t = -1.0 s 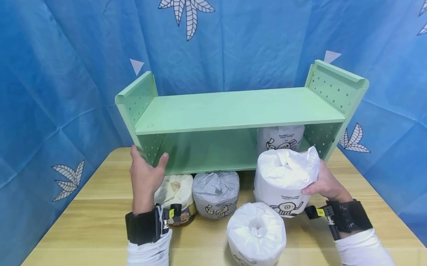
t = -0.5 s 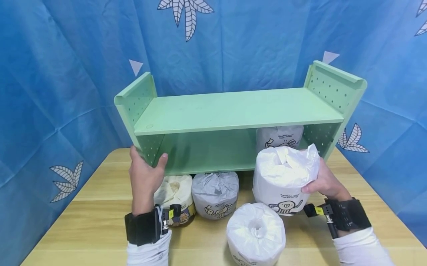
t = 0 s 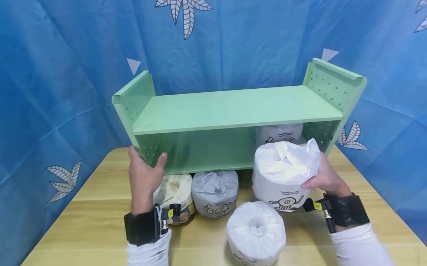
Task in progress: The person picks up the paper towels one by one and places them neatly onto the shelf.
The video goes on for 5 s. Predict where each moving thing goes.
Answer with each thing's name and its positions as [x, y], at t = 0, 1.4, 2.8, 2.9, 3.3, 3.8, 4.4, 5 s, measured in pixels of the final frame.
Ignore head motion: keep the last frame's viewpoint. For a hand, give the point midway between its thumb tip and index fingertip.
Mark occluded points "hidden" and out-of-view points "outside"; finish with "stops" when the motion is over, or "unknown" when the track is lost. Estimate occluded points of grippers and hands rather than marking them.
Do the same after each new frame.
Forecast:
white wrapped paper roll with striped cartoon: [282, 176] [275, 167] [255, 164] [254, 164] [250, 162] [243, 164] [236, 163] [237, 161]
right hand: [292, 170] [285, 164] [263, 160] [262, 159] [259, 155] [261, 145] [254, 147] [262, 145]

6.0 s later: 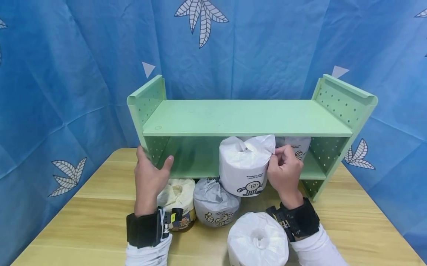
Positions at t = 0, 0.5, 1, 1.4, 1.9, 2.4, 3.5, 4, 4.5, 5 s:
white wrapped paper roll with striped cartoon: [244, 166] [241, 165] [241, 164] [241, 163] [240, 162] [242, 158] [240, 153] stops
right hand: [271, 156] [258, 160] [253, 158] [252, 156] [241, 160] [243, 155] [244, 149] [267, 144] [335, 137] [341, 141]

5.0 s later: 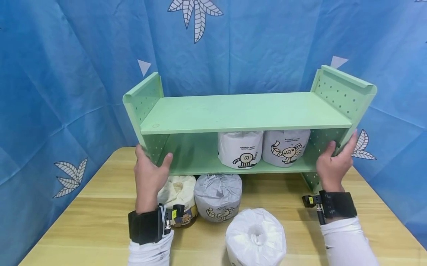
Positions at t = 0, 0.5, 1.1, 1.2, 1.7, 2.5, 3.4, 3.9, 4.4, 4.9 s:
cream-yellow wrapped paper roll: [177, 199] [177, 199] [177, 199] [177, 199] [177, 199] [177, 200] [174, 203] [171, 204] [166, 200] [168, 191]
left hand: [148, 148] [148, 149] [151, 156] [154, 160] [164, 180] [168, 195] [163, 196] [159, 195] [151, 191] [152, 181]
right hand: [341, 133] [334, 141] stops

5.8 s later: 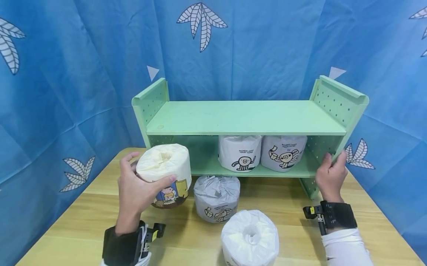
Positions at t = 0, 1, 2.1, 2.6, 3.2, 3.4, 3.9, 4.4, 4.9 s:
cream-yellow wrapped paper roll: [165, 174] [181, 161] [191, 156] [195, 154] [196, 153] [196, 153] [197, 152] [199, 151] [200, 149]
left hand: [151, 165] [168, 152] [180, 144] [184, 141] [185, 138] [185, 138] [187, 139] stops

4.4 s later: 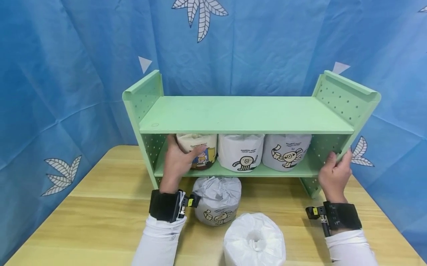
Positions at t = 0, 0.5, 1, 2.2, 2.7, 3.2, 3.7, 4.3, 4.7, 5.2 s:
left hand: [187, 138] [186, 138] [184, 139] [198, 181] [204, 187] [204, 190] [205, 194] [207, 196] [207, 197] unknown

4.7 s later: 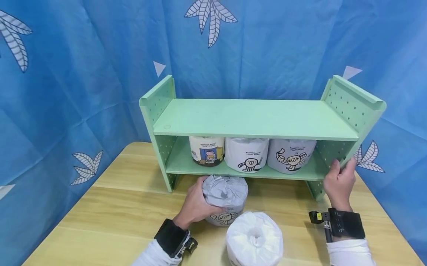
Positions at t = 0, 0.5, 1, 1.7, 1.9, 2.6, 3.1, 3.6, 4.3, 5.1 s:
gray wrapped paper roll: [225, 199] [224, 200] [223, 201] [223, 204] [223, 204] [224, 204] [223, 204] [221, 200] [220, 196] [219, 193]

